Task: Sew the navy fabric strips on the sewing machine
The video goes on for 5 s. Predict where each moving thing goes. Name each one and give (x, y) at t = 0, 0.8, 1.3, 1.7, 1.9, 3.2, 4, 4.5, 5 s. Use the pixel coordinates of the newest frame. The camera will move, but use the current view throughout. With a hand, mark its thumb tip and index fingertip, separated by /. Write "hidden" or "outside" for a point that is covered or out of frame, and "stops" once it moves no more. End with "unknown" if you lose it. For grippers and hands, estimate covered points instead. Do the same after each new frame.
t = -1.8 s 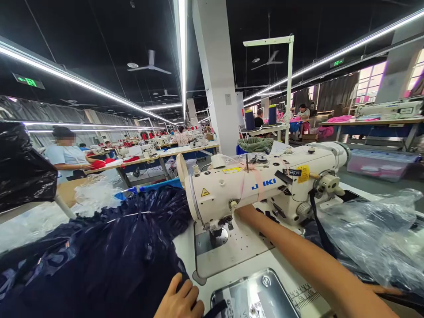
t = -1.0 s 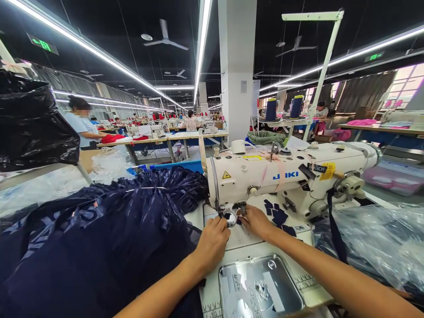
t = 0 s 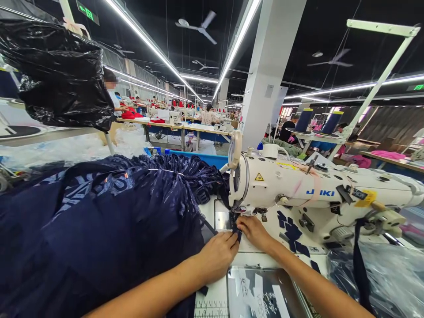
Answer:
navy fabric strap: (237, 232) (237, 233) (236, 230) (236, 228) (237, 226) (234, 223) (234, 220) stops
left hand: (232, 254)/(239, 244) (229, 250)/(238, 246) (233, 245)/(240, 238) (234, 242)/(238, 235) (235, 238)/(237, 235) (225, 233)/(234, 231) (222, 232)/(234, 230) (220, 224)/(232, 223) (220, 226)/(226, 218)
right hand: (239, 225)/(239, 231) (241, 228)/(238, 233) (245, 229)/(235, 227) (246, 227)/(236, 225) (248, 227)/(236, 223) (242, 231)/(234, 230) (241, 232)/(234, 230) (242, 219)/(235, 219) unknown

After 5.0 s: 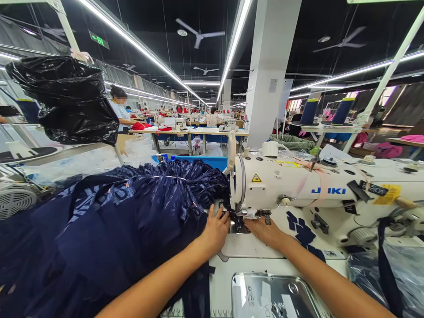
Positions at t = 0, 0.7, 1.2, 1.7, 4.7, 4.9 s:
navy fabric strap: (237, 223) (238, 223) (238, 223) (224, 215) (224, 212) (224, 212)
small navy fabric tab: (241, 225) (241, 225) (241, 225) (229, 212) hidden hidden
left hand: (225, 230)/(231, 221) (223, 226)/(234, 217) (226, 222)/(237, 217) (217, 226)/(221, 226) (201, 224)/(209, 224) (206, 226)/(212, 228)

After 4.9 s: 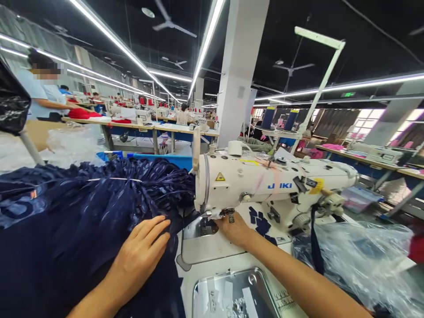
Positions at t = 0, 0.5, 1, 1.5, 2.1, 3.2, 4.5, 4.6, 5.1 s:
navy fabric strap: hidden (202, 255) (209, 230) (207, 243) (207, 241) (206, 236) (200, 231) stops
small navy fabric tab: hidden (246, 217) (220, 233) (212, 236) (207, 235) (206, 230) stops
left hand: (162, 240)/(170, 241) (210, 253)/(197, 267) (200, 250)/(208, 252) (202, 267)/(209, 260) (200, 266)/(207, 262) (205, 254)/(209, 251) (191, 245)/(201, 244) (189, 242)/(200, 242) (192, 245)/(204, 243)
right hand: (219, 220)/(213, 220) (244, 222)/(244, 225) (225, 233)/(222, 232) (219, 233)/(217, 240) (211, 236)/(213, 243) (216, 237)/(205, 237) (212, 238)/(206, 239) (211, 240)/(204, 241) (212, 242)/(203, 243)

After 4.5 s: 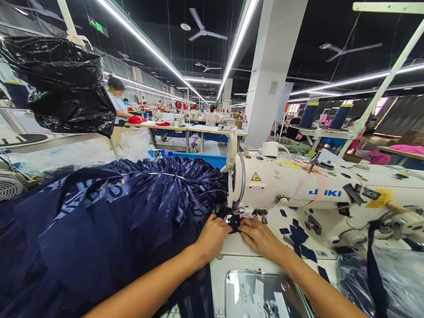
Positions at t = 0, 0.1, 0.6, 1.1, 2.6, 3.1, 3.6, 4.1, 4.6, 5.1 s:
navy fabric strap: (231, 223) (230, 224) (232, 223) (231, 222) (232, 221) (232, 222) (233, 221) (233, 222) (218, 215) hidden
navy fabric strap: hidden hidden hidden hidden hidden hidden hidden hidden (212, 268) (244, 244)
left hand: (223, 234)/(232, 235) (221, 231)/(231, 233) (224, 234)/(235, 235) (222, 239)/(234, 234) (223, 224)/(225, 221) (220, 224)/(229, 216) (224, 220)/(230, 216) (226, 220)/(230, 215) (203, 269)/(207, 263) (237, 245)/(231, 257)
right hand: (243, 232)/(236, 232) (241, 233)/(235, 233) (243, 235)/(234, 235) (243, 234)/(235, 234) (242, 216)/(236, 218) (242, 221)/(239, 225) (241, 221)/(240, 225) (243, 221)/(240, 223) (245, 223)/(241, 224) (283, 211)/(281, 213)

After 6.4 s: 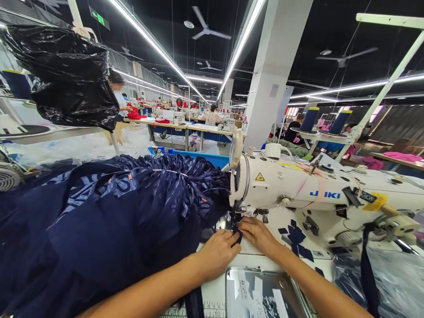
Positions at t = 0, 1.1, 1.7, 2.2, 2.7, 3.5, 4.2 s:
navy fabric strap: (236, 234) (236, 235) (237, 229) (238, 226) (233, 224) (233, 220) (233, 220)
left hand: (232, 252)/(236, 250) (230, 248)/(237, 246) (233, 243)/(238, 239) (235, 237)/(239, 233) (227, 238)/(234, 239) (224, 229)/(235, 231) (223, 232)/(234, 230)
right hand: (241, 229)/(241, 236) (244, 234)/(238, 234) (248, 228)/(237, 225) (249, 226)/(237, 222) (245, 228)/(237, 226) (243, 231)/(235, 230) (243, 232)/(237, 233)

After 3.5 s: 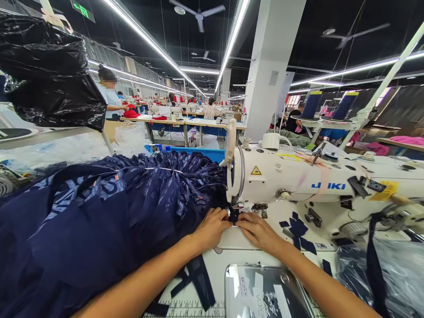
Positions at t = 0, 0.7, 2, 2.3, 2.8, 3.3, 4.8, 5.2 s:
tied bundle of navy fabric pieces: (121, 218) (121, 218) (121, 218) (121, 218) (121, 218) (121, 218) (86, 255) (114, 220)
left hand: (222, 226)/(234, 227) (222, 229)/(233, 227) (220, 219)/(222, 214) (220, 218)/(227, 211) (222, 216)/(226, 212) (225, 216)/(227, 213) outside (211, 249)/(216, 243)
right hand: (242, 227)/(234, 226) (242, 228)/(236, 229) (242, 215)/(237, 216) (242, 218)/(239, 220) (241, 216)/(238, 218) (240, 215)/(237, 216) (199, 206)/(200, 202) (204, 199)/(206, 193)

